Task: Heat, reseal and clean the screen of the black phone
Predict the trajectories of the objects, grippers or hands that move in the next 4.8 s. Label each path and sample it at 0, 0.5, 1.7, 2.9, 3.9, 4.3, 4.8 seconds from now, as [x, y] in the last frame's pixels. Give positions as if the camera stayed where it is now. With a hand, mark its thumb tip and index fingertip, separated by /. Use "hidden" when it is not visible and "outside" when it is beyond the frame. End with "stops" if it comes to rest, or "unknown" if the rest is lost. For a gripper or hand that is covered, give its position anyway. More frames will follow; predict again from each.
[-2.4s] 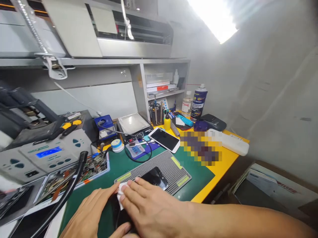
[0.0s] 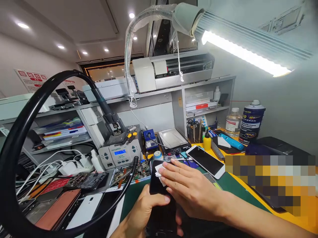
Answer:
black phone with blue back: [162, 196] [170, 203] hidden [149, 185] [125, 194] [128, 198] [135, 195]
small white cleaning cloth: [161, 173] [167, 166] [168, 193] [161, 196] [164, 202] [155, 217] [151, 234]
left hand: [171, 196]/[177, 204] [177, 215]/[185, 223] unknown
right hand: [172, 184]/[160, 176] [165, 166]/[163, 166] [160, 184]/[171, 184] [154, 193]/[165, 197] [155, 201]/[163, 206] [146, 213]/[150, 216] [137, 229]/outside

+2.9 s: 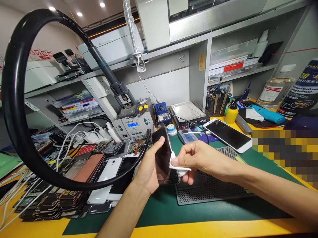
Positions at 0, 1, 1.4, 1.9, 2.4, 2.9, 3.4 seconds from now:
black phone with blue back: [164, 156] [141, 162] [143, 165] [150, 163] [148, 160] [139, 164] [137, 166]
small white cleaning cloth: [178, 167] [181, 172] [172, 184] [169, 198] [168, 196] [169, 192] [168, 194]
left hand: [165, 137]/[171, 150] [156, 143]/[148, 157] [141, 140]/[150, 158] [134, 138]/[149, 158] [130, 139]/[146, 158] [152, 140]/[146, 158] [147, 138]/[145, 159]
right hand: [171, 164]/[182, 168] [172, 171]/[180, 175] [163, 180]/[166, 182] [155, 193]/[164, 200] [155, 192]/[158, 196] [161, 184]/[169, 190] [163, 185]/[166, 191]

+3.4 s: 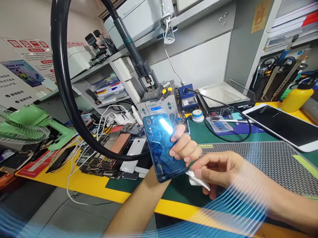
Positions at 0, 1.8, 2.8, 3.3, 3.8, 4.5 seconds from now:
black phone with blue back: [164, 147] [179, 136] [177, 135] [177, 137] [179, 137] [180, 138]
small white cleaning cloth: [197, 180] [205, 169] [214, 147] [209, 151] [206, 151] [208, 159]
left hand: [175, 121]/[172, 142] [166, 118]/[175, 120] [156, 118]/[182, 116] [156, 117]/[181, 116] [176, 118]/[189, 122] [180, 121]/[179, 122]
right hand: [192, 170]/[193, 177] [196, 160]/[207, 175] [209, 138]/[207, 144] [206, 144]/[205, 147] [201, 146]/[205, 149] [202, 153]/[211, 161]

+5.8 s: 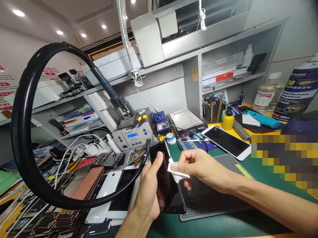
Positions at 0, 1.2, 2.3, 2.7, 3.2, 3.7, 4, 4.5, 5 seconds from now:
black phone with blue back: [167, 177] [183, 195] [187, 197] [177, 189] [168, 180] [160, 173] [162, 173] [171, 183] [182, 198]
small white cleaning cloth: [177, 173] [184, 155] [181, 156] [190, 152] [184, 170] [184, 193] [186, 177] [177, 157] [184, 158]
left hand: [165, 154]/[169, 152] [190, 172]/[192, 164] [195, 176]/[197, 163] [182, 165]/[183, 156] [170, 156]/[169, 150] [157, 151]/[157, 145] [159, 151]/[160, 145] [170, 157]/[169, 148] [192, 176]/[197, 170]
right hand: [172, 168]/[184, 173] [176, 152]/[183, 160] [179, 152]/[184, 161] [182, 149]/[188, 157] [174, 165]/[184, 169] [175, 190]/[186, 194] [178, 175]/[188, 178] [175, 158]/[184, 161] [178, 154]/[187, 158]

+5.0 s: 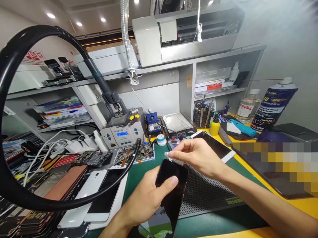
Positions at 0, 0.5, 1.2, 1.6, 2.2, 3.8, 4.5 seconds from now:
black phone with blue back: [167, 197] [170, 207] [164, 148] [145, 158] [138, 163] [153, 169] [158, 176]
small white cleaning cloth: [172, 158] [173, 166] [183, 139] [171, 159] [164, 182] [170, 171] [176, 165]
left hand: [178, 176]/[183, 171] [184, 189]/[187, 193] [156, 155]/[160, 148] [146, 153]/[145, 153] [137, 151]/[133, 144] [154, 159]/[152, 149] [159, 165]/[158, 148]
right hand: [167, 154]/[175, 159] [169, 169]/[175, 170] [178, 138]/[181, 141] [165, 157]/[170, 161] [156, 180]/[165, 182] [163, 164]/[172, 167] [169, 157]/[177, 162]

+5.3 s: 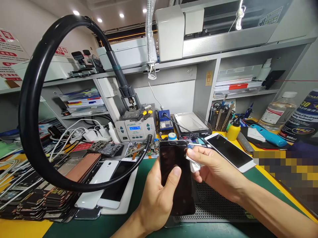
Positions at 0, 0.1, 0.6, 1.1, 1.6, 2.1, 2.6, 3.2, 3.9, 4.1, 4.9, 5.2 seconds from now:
black phone with blue back: [177, 177] [176, 176] [166, 169] [165, 167] [176, 175] [157, 164] [162, 165] [173, 175] [157, 163] [159, 165] [173, 175] [158, 166]
small white cleaning cloth: [193, 163] [191, 161] [182, 169] [179, 170] [189, 156] [181, 189] [181, 180] [187, 160] [181, 191] [181, 185] [188, 163] [182, 190]
left hand: [180, 165]/[180, 148] [180, 166]/[180, 150] [166, 154]/[163, 141] [164, 154]/[160, 141] [179, 164]/[177, 148] [158, 148]/[155, 137] [162, 152]/[161, 142] [176, 161]/[177, 154] [158, 150]/[159, 146] [161, 152]/[162, 149] [177, 160]/[174, 149] [161, 148]/[158, 142]
right hand: [187, 153]/[194, 162] [186, 153]/[194, 162] [178, 164]/[184, 171] [175, 168]/[181, 171] [186, 153]/[193, 158] [173, 184]/[183, 186] [174, 177]/[182, 181] [182, 157]/[188, 161] [172, 186]/[183, 191] [172, 178]/[183, 184] [182, 158]/[189, 165] [173, 184]/[184, 189]

